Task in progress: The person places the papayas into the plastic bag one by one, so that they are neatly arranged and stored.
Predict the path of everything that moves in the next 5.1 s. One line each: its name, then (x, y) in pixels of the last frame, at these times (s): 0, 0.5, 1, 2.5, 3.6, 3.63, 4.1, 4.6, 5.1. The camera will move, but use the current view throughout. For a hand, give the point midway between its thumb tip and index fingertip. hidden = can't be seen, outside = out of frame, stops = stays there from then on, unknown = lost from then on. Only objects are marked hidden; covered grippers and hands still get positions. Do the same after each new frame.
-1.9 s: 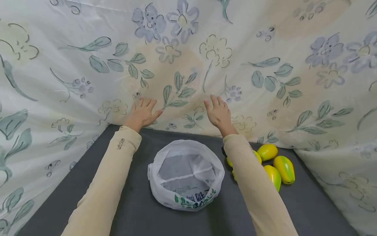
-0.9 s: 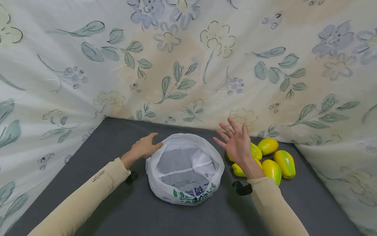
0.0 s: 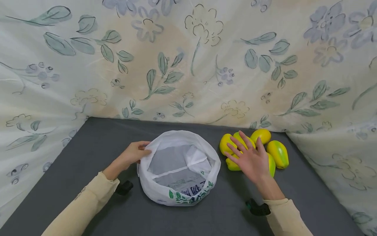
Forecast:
yellow-green papaya: (269, 165) (269, 165) (269, 165) (263, 165) (267, 157) (267, 156) (253, 144) (226, 140) (204, 140)
right hand: (249, 135) (276, 147) (297, 161) (274, 159) (279, 152) (279, 152) (261, 140) (234, 134) (211, 136)

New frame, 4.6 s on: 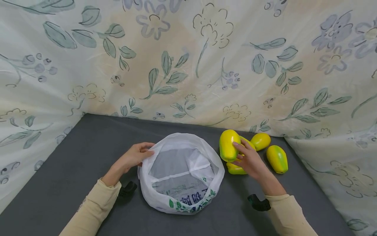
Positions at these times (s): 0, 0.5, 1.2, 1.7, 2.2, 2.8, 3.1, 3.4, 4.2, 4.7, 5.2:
yellow-green papaya: (230, 146) (208, 145) (187, 154) (181, 153) (172, 154) stops
right hand: (238, 140) (215, 141) (192, 148) (186, 148) (183, 150) (190, 149) (199, 148) (210, 147) (243, 147) (268, 154) (274, 160)

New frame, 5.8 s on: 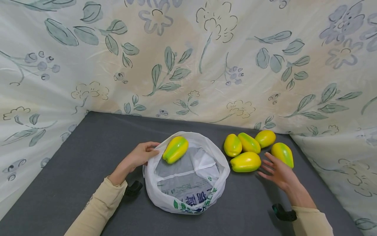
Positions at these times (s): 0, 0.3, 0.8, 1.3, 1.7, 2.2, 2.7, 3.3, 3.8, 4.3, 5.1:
yellow-green papaya: (246, 162) (246, 162) (245, 162) (246, 163) (248, 158) (230, 158) (218, 155) (214, 153) (197, 160) (184, 169) (178, 178)
right hand: (268, 152) (264, 152) (257, 154) (259, 156) (262, 153) (244, 152) (232, 148) (225, 148) (206, 154) (192, 164) (185, 172)

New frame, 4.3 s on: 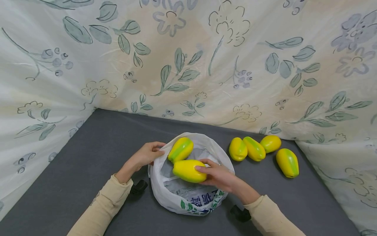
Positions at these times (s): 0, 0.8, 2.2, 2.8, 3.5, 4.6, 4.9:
yellow-green papaya: (190, 170) (183, 179) (175, 179) stops
right hand: (198, 166) (190, 174) (191, 167) (225, 148) (249, 146) (251, 153) (249, 151)

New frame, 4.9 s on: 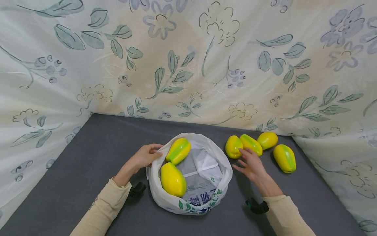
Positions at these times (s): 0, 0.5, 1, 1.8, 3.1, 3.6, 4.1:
yellow-green papaya: (234, 147) (235, 147) (235, 147) (233, 143) (208, 151) (204, 153) (202, 153)
right hand: (246, 149) (243, 146) (242, 146) (240, 143) (216, 150) (211, 151) (211, 152)

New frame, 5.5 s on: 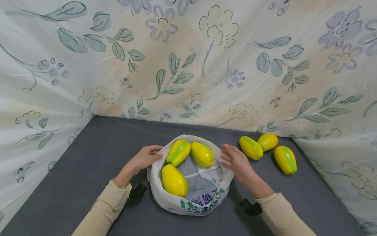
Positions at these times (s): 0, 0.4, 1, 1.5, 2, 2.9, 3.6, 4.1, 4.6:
yellow-green papaya: (251, 147) (251, 147) (251, 147) (251, 147) (251, 147) (250, 147) (250, 145) (237, 145) (228, 149)
right hand: (226, 145) (238, 142) (262, 143) (275, 150) (271, 151) (261, 146) (261, 145) (250, 145) (241, 150)

